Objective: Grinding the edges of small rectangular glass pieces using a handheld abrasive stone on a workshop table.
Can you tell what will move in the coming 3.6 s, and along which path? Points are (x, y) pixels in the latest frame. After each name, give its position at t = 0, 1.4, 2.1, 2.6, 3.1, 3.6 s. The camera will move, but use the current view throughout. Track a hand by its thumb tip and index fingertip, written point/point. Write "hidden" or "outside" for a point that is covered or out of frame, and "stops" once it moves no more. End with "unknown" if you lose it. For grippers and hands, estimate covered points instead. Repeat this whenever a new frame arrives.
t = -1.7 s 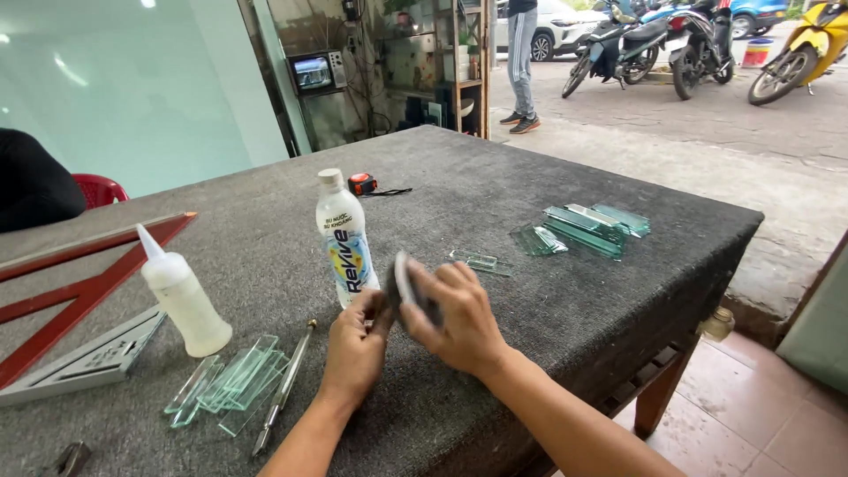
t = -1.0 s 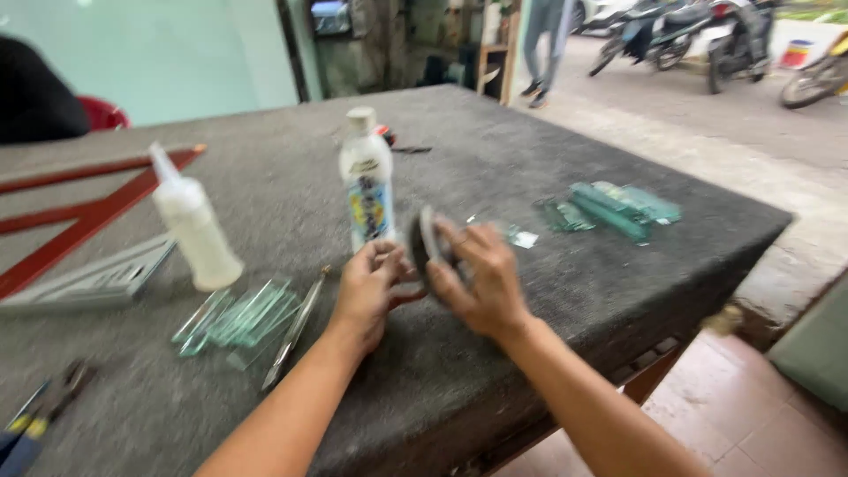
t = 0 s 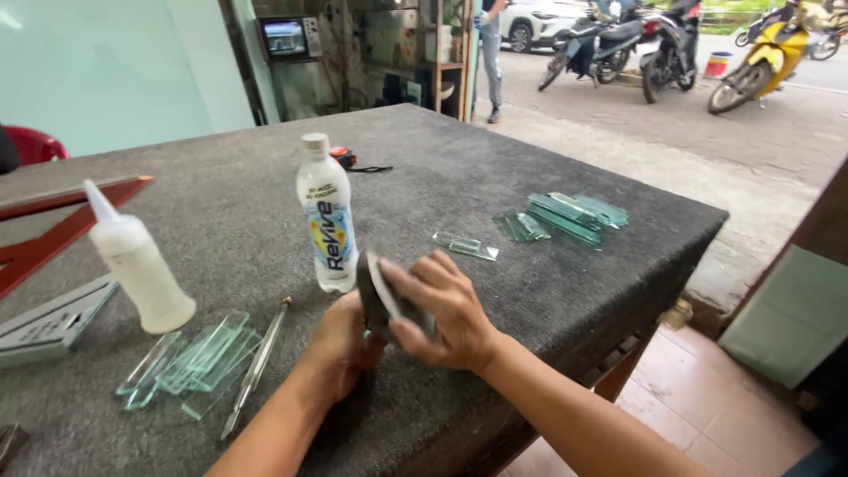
round abrasive grinding disc: (380, 297) (408, 269) (431, 261) (417, 279) (440, 254) (450, 249)
small rectangular glass piece: (364, 329) (385, 312) (373, 299) (384, 287) (379, 284) (234, 287)
left hand: (380, 302)/(386, 299) (385, 291)/(403, 293) (391, 286)/(386, 309) (390, 301)/(391, 306) (384, 303)/(382, 299) (254, 271)/(236, 306)
right hand: (393, 322)/(381, 264) (416, 284)/(414, 232) (436, 259)/(441, 219) (426, 268)/(414, 233) (443, 247)/(450, 210) (454, 252)/(466, 207)

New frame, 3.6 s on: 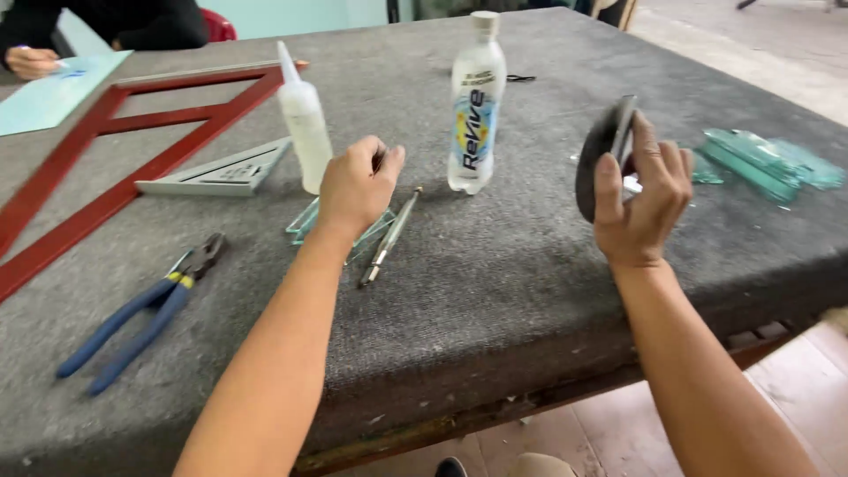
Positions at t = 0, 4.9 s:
left hand: (398, 149)/(379, 178) (500, 116)/(456, 99)
right hand: (610, 160)/(635, 114) outside

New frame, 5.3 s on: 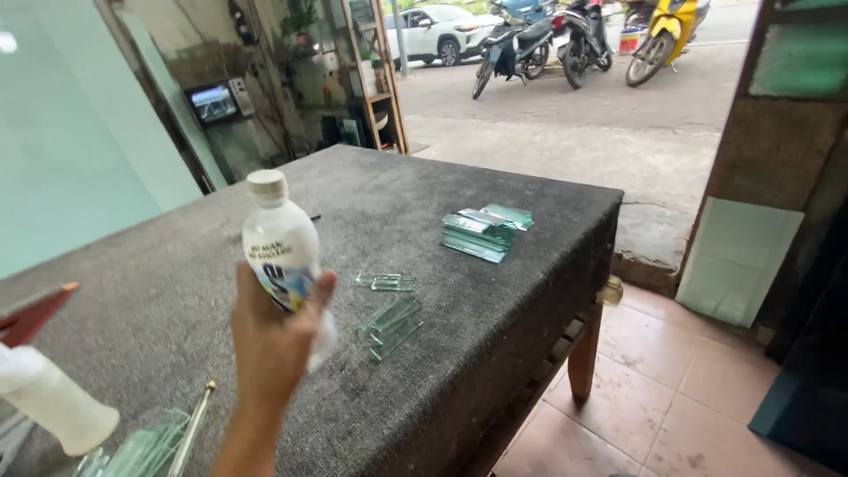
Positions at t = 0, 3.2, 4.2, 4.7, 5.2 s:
round abrasive grinding disc: hidden hidden (188, 357) (217, 354) (206, 372)
Revive plastic bottle: (286, 265) (135, 321) stops
small rectangular glass piece: hidden (363, 336) (187, 380) (190, 377) (195, 389)
left hand: (335, 284)/(289, 265) (379, 355)/(363, 346) (205, 371)/(201, 377) (199, 374)/(200, 382) (203, 392)/(205, 391)
right hand: (622, 321)/(595, 324) (618, 387)/(607, 367) (191, 366)/(190, 315) (211, 349)/(216, 311) (206, 360)/(203, 326)

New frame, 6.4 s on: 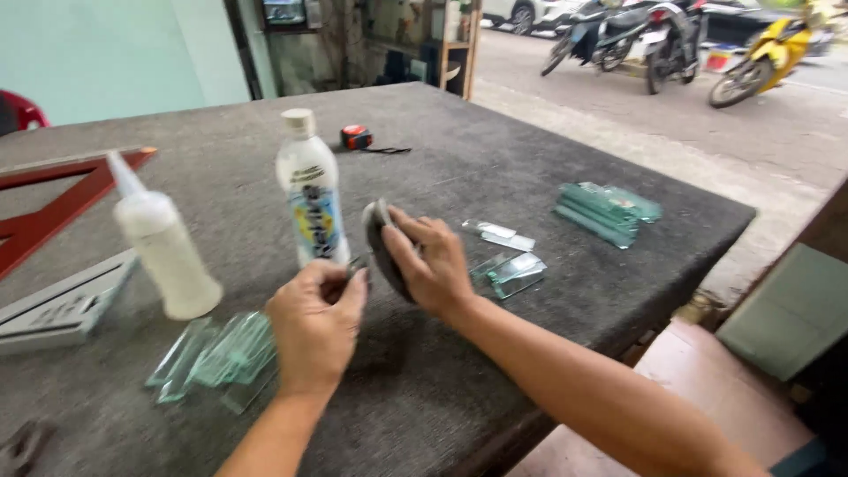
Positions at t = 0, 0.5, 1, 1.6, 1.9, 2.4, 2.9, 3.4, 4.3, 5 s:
round abrasive grinding disc: (383, 249) (396, 256) (380, 261) (391, 250) (425, 251) (354, 322) (358, 283) (352, 285) (352, 276) (349, 286)
small rectangular glass piece: (355, 268) (363, 275) (354, 270) (352, 267) (370, 258) (327, 296) (344, 301) hidden hidden hidden
left hand: (363, 271)/(361, 278) (373, 271)/(368, 278) (372, 269)/(368, 276) (361, 270)/(361, 277) (356, 251)/(354, 255) (304, 258)/(333, 256) (346, 268)/(353, 267) (348, 273)/(350, 282) (372, 270)/(370, 278) (352, 284)/(363, 290)
right hand: (390, 235)/(384, 205) (396, 238)/(387, 210) (388, 249)/(383, 215) (391, 248)/(390, 218) (424, 212)/(413, 224) (383, 360)/(346, 289) (375, 324)/(345, 265) (363, 319)/(345, 259) (372, 306)/(353, 258) (370, 315)/(350, 262)

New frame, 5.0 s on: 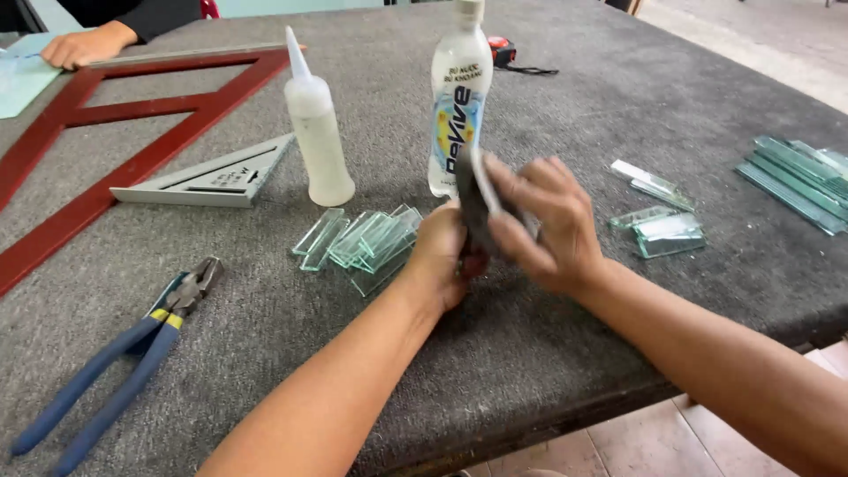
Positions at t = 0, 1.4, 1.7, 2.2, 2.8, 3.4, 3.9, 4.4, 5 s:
round abrasive grinding disc: (478, 201) (522, 180) (508, 190) (547, 175) (525, 207) (523, 197) (517, 216) (557, 165) (542, 170)
small rectangular glass piece: hidden (493, 208) (486, 215) (500, 208) (495, 200) (472, 216) (485, 219) (476, 210) (489, 213)
left hand: (471, 204)/(482, 212) (508, 220)/(504, 218) (506, 222)/(501, 219) (504, 212)/(501, 217) (479, 195)/(495, 202) (457, 162)/(476, 190) (480, 177)/(489, 208) (486, 187)/(491, 196) (517, 213)/(504, 220)
right hand: (494, 235)/(483, 176) (522, 199)/(528, 144) (514, 210)/(515, 158) (554, 171)/(559, 127) (540, 217)/(534, 159) (534, 229)/(532, 162) (526, 254)/(518, 180) (558, 170)/(575, 114) (550, 177)/(556, 123)

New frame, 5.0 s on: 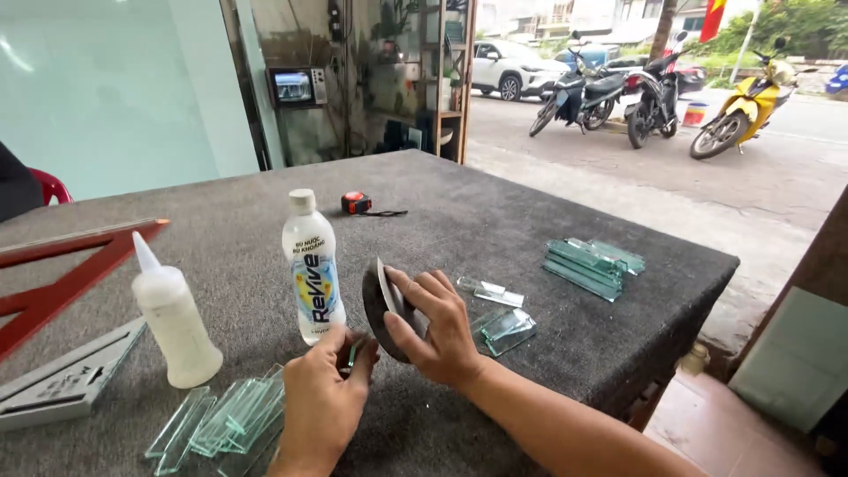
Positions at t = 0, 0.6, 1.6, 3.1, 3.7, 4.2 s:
round abrasive grinding disc: (384, 309) (382, 313) (377, 319) (363, 355) (373, 338) (377, 328)
small rectangular glass piece: (355, 351) (349, 334) (349, 339) (332, 344) (342, 338) (347, 334)
left hand: (379, 345)/(370, 354) (361, 329)/(367, 325) (356, 335)/(363, 339) (343, 340)/(347, 337) (344, 337)/(353, 340) (348, 342)/(357, 333)
right hand: (389, 314)/(388, 268) (387, 313)/(384, 271) (378, 313)/(372, 278) (374, 339)/(354, 300) (373, 324)/(363, 292) (381, 312)/(369, 290)

